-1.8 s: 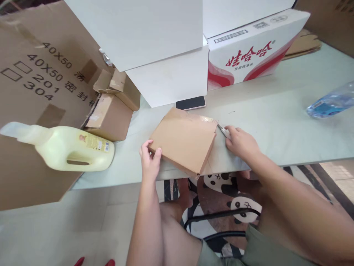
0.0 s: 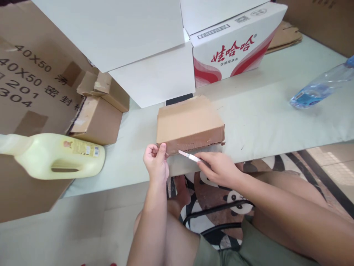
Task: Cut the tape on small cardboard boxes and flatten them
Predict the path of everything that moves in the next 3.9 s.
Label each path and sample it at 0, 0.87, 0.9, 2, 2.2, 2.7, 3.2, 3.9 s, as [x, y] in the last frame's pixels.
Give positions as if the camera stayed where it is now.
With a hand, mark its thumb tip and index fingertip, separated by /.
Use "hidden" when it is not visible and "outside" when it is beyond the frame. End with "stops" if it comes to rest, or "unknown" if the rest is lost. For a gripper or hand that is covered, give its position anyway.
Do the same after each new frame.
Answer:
white utility knife: [191, 157] [191, 156] [191, 156] [188, 156] [190, 155] [195, 155] stops
left hand: [166, 144]/[157, 152] [164, 145]/[158, 154] [164, 145]/[158, 154] [162, 143]/[155, 153] [163, 142]/[154, 142] [162, 142]/[154, 143] [161, 142]/[153, 143] [156, 141]/[152, 147]
right hand: [198, 162]/[193, 161] [198, 161]/[193, 160] [198, 161]/[192, 160] [196, 160]/[191, 163] [197, 161]/[192, 163] [203, 158]/[196, 159] [207, 158]/[200, 157] [207, 160]/[200, 159]

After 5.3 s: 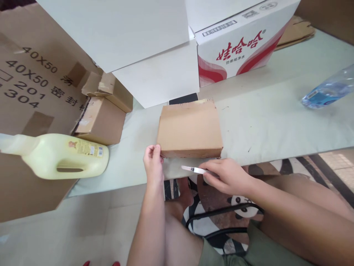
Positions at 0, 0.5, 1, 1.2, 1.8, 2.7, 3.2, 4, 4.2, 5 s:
white utility knife: [195, 170] [195, 170] [195, 170] [195, 170] [195, 170] [195, 170] [195, 170] [195, 170] [197, 167] [240, 136]
right hand: [205, 173]/[199, 173] [204, 173]/[198, 172] [204, 173]/[198, 172] [204, 173]/[198, 172] [204, 173]/[198, 172] [203, 174]/[198, 172] [203, 174]/[198, 172] [204, 174]/[198, 172] [206, 171]/[200, 169] [228, 136]/[228, 145]

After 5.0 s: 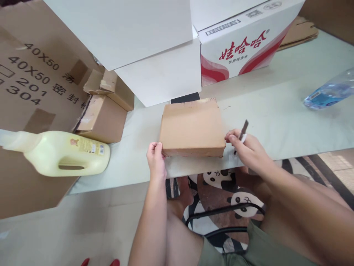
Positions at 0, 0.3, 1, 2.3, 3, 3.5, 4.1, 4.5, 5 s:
white utility knife: [242, 135] [237, 137] stops
left hand: [161, 143]/[159, 149] [160, 143]/[160, 147] [160, 143]/[165, 136] stops
right hand: [230, 135]/[230, 144] [225, 136]/[220, 132] [223, 136]/[217, 126] [224, 137]/[217, 130] stops

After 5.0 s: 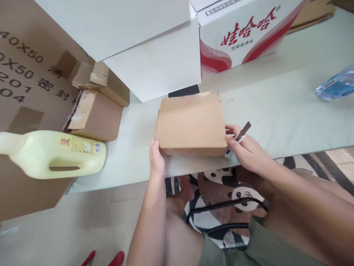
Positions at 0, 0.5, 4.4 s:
white utility knife: [240, 137] [237, 137] [236, 160]
left hand: [156, 140]/[161, 132] [157, 139]/[161, 133] [158, 142]/[171, 136]
right hand: [226, 134]/[218, 128] [226, 135]/[219, 120] [222, 152]/[208, 139]

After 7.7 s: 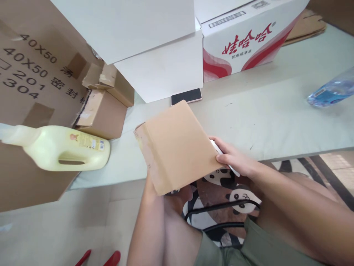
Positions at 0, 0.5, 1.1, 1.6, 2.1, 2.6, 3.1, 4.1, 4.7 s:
small brown cardboard box: [178, 148] [179, 146] [189, 126] [186, 128] [190, 127] [187, 129] [190, 129] [180, 132] [194, 130]
white utility knife: [224, 157] [224, 157] [232, 158] [230, 158] [227, 155] [224, 152] [226, 150] [217, 144] [268, 144]
right hand: [214, 158]/[203, 141] [214, 155]/[203, 140] [221, 137]/[214, 133] [218, 140]/[211, 133] [215, 140]/[210, 134] [209, 146]/[206, 134] [214, 140]/[212, 133] [216, 144]/[212, 138] [231, 142]/[225, 140]

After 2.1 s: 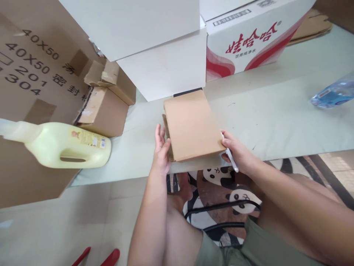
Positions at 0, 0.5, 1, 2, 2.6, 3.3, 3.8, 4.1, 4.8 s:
small brown cardboard box: [192, 126] [189, 128] [193, 128] [183, 131] [198, 129] [198, 129] [198, 130] [196, 129] [181, 132]
white utility knife: [230, 155] [226, 152] [229, 150] [221, 143] [274, 144] [261, 153] [255, 157] [255, 162] [227, 142]
left hand: [169, 137]/[159, 124] [173, 140]/[168, 127] [170, 139]/[167, 127] [168, 154]/[170, 137] [195, 156]/[193, 137] [197, 156]/[195, 139] [194, 155]/[194, 140] [192, 153]/[191, 139] [164, 148]/[160, 139]
right hand: [218, 140]/[212, 133] [212, 145]/[208, 134] [217, 140]/[215, 132] [220, 144]/[215, 138] [236, 142]/[229, 140] [226, 144]/[222, 142] [221, 148]/[217, 147] [221, 157]/[218, 157] [228, 138]/[219, 129]

